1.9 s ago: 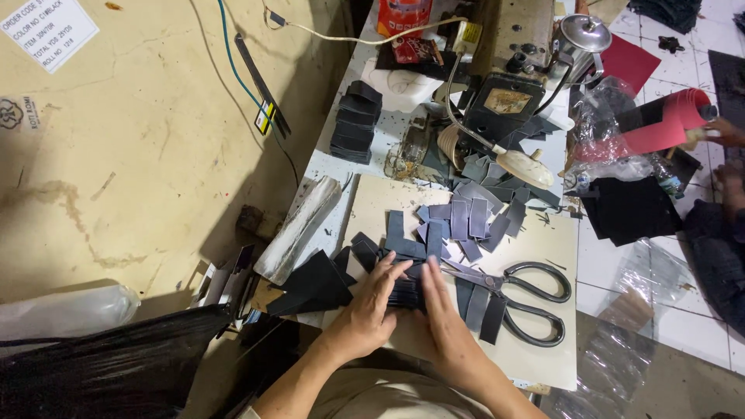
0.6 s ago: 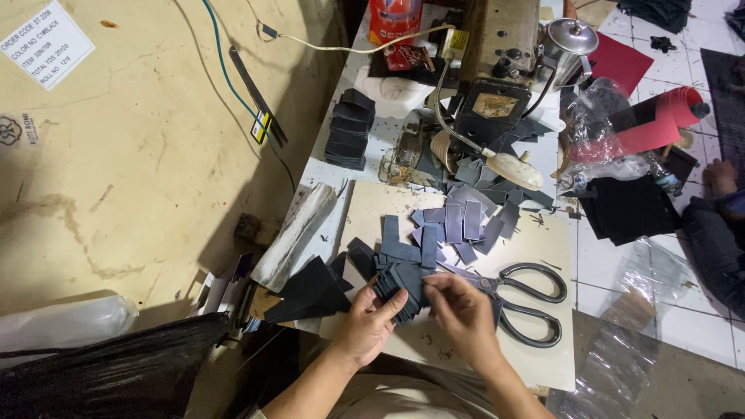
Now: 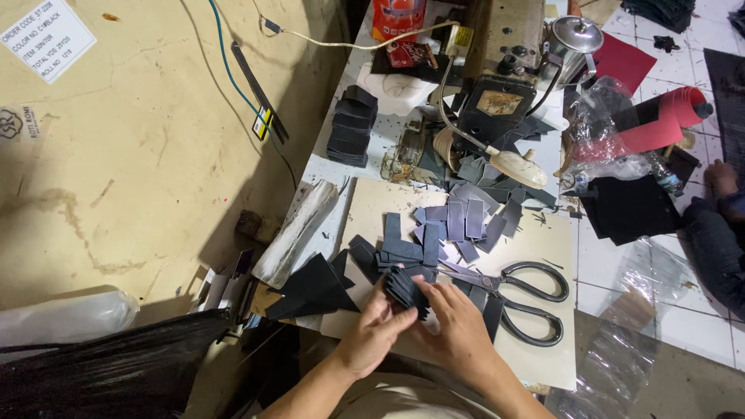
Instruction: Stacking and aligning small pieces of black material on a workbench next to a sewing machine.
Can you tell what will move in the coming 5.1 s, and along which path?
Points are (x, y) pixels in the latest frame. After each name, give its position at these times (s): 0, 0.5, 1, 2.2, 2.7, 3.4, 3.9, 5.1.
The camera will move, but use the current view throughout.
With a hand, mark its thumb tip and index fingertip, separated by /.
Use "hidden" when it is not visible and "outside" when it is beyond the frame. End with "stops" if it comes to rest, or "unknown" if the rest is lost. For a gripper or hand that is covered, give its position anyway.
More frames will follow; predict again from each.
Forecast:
stack of black strips: (405, 291) (413, 299) (420, 293) (413, 293) stops
left hand: (412, 313)/(406, 267) (395, 315)/(415, 271) (405, 294)/(396, 259) (416, 281)/(415, 268) (411, 279)/(414, 265) stops
right hand: (415, 325)/(418, 278) (419, 336)/(426, 267) (419, 317)/(432, 288) (432, 308)/(426, 290) (433, 307)/(426, 290) (430, 302)/(425, 288) (435, 298)/(429, 279) (437, 298)/(428, 269)

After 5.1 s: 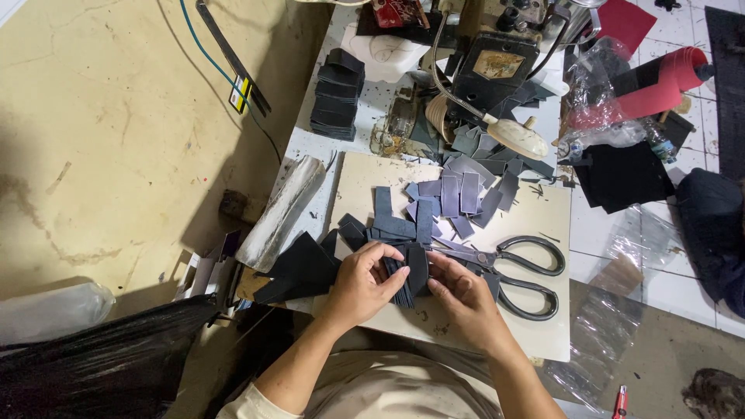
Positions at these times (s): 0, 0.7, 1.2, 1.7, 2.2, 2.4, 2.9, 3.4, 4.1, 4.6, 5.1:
left hand: (403, 272)/(400, 264) (406, 276)/(405, 252) (407, 280)/(410, 257) (408, 278)/(411, 256) (407, 278)/(411, 255) (407, 277)/(411, 255) (407, 275)/(412, 254) stops
right hand: (430, 285)/(420, 255) (424, 297)/(421, 270) (426, 295)/(419, 267) (428, 293)/(421, 268) (427, 294)/(420, 267) (427, 293)/(420, 266) (425, 293)/(420, 265) (424, 294)/(422, 263) (417, 300)/(419, 264) stops

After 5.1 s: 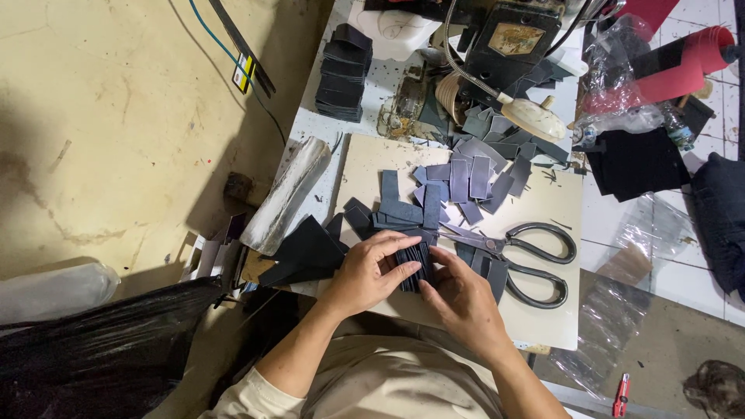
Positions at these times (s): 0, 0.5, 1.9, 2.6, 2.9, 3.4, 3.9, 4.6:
stack of black strips: (413, 265) (414, 266) (420, 265) (418, 283) stops
small bunch of black strips: (488, 269) (488, 269) (488, 269) (488, 269) (488, 269) (484, 281) (498, 290) hidden
left hand: (416, 267)/(419, 239) (418, 271)/(419, 239) (398, 267)/(408, 226) (401, 295)/(424, 250) (417, 301)/(425, 261) (419, 304)/(424, 271) (418, 303)/(423, 269) (418, 308)/(420, 259)
right hand: (423, 289)/(428, 252) (416, 291)/(426, 251) (422, 288)/(429, 250) (442, 300)/(436, 256) (501, 302)/(481, 266) (479, 290)/(481, 273) (499, 290)/(482, 272) (439, 275)/(432, 254)

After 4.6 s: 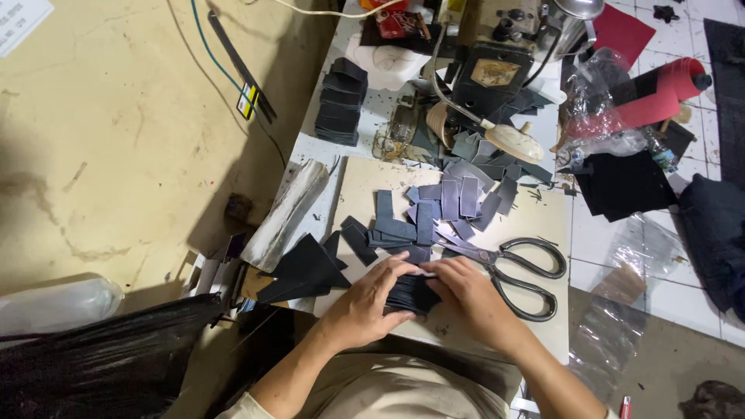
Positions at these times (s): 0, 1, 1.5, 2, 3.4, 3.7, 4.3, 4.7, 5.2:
stack of black strips: (410, 296) (399, 301) (410, 182) (421, 192) (373, 146) (370, 146) (365, 139) stops
left hand: (412, 318)/(412, 270) (391, 307)/(411, 271) (381, 277)/(362, 245) (380, 277)/(365, 246) (385, 284)/(374, 251) (385, 284)/(374, 251) (379, 276)/(366, 244) (362, 263)/(343, 228) (358, 252)/(358, 226)
right hand: (432, 286)/(424, 266) (422, 325)/(407, 282) (434, 183)/(428, 178) (456, 191)/(445, 187) (390, 138)/(392, 139) (386, 140)/(386, 139) (404, 147)/(404, 140) (393, 261)/(390, 221) (406, 229)/(402, 218)

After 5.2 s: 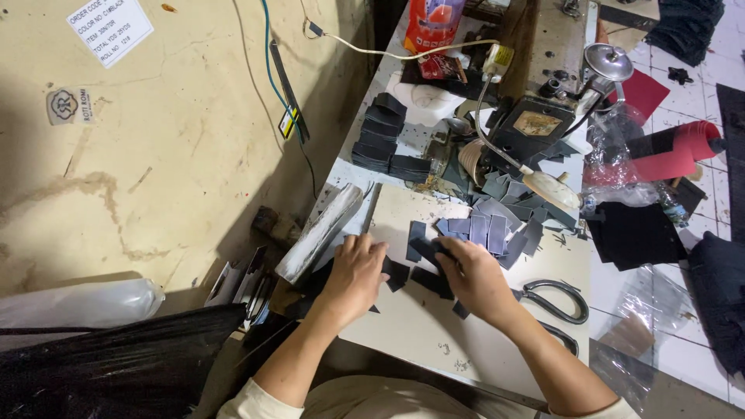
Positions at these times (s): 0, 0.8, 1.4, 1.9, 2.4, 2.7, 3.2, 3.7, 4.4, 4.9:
stack of dark strips: (431, 253) (423, 309) (428, 288) (432, 293) (410, 304) (423, 309) stops
left hand: (383, 275)/(384, 248) (410, 248)/(410, 223) (398, 257)/(396, 248) (407, 307)/(407, 293) (400, 313)/(402, 278) (413, 320)/(417, 301) (416, 317)/(417, 307) (421, 325)/(421, 307) (422, 321)/(410, 309) (418, 320)/(407, 317)
right hand: (438, 258)/(435, 247) (438, 324)/(427, 292) (443, 303)/(430, 278) (435, 303)/(431, 283) (432, 325)/(418, 288) (472, 318)/(461, 285) (476, 331)/(466, 294) (445, 269)/(461, 254) (427, 279)/(430, 250) (434, 283)/(432, 276)

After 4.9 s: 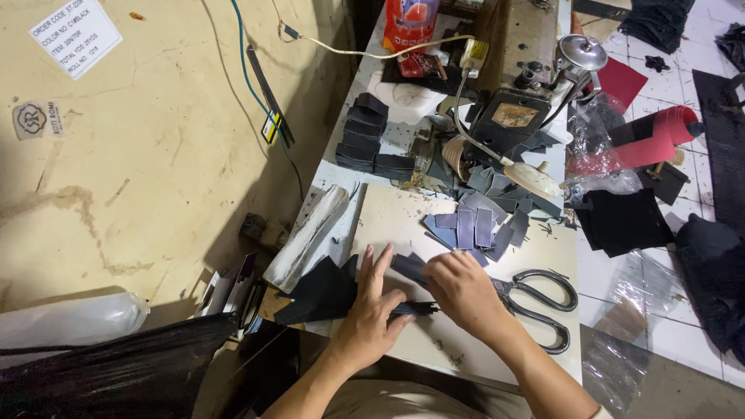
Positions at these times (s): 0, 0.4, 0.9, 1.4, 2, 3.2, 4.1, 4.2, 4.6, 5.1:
bunch of purple-grey strips: (474, 228) (474, 228) (474, 228) (474, 228) (474, 228) (474, 228) (470, 215) (464, 227) (423, 277) hidden
left hand: (412, 317)/(401, 314) (413, 328)/(408, 314) (416, 322)/(404, 307) (402, 319)/(410, 304) (396, 316)/(410, 278) (413, 316)/(411, 284) (423, 315)/(413, 301) (422, 314)/(417, 300) (420, 314)/(411, 294) (407, 309)/(417, 270)
right hand: (425, 278)/(422, 271) (424, 305)/(418, 298) (419, 280)/(421, 263) (424, 290)/(413, 278) (435, 317)/(416, 287) (471, 290)/(463, 235) (474, 232)/(472, 218) (466, 244)/(463, 227) (436, 289)/(424, 262) (436, 323)/(428, 263)

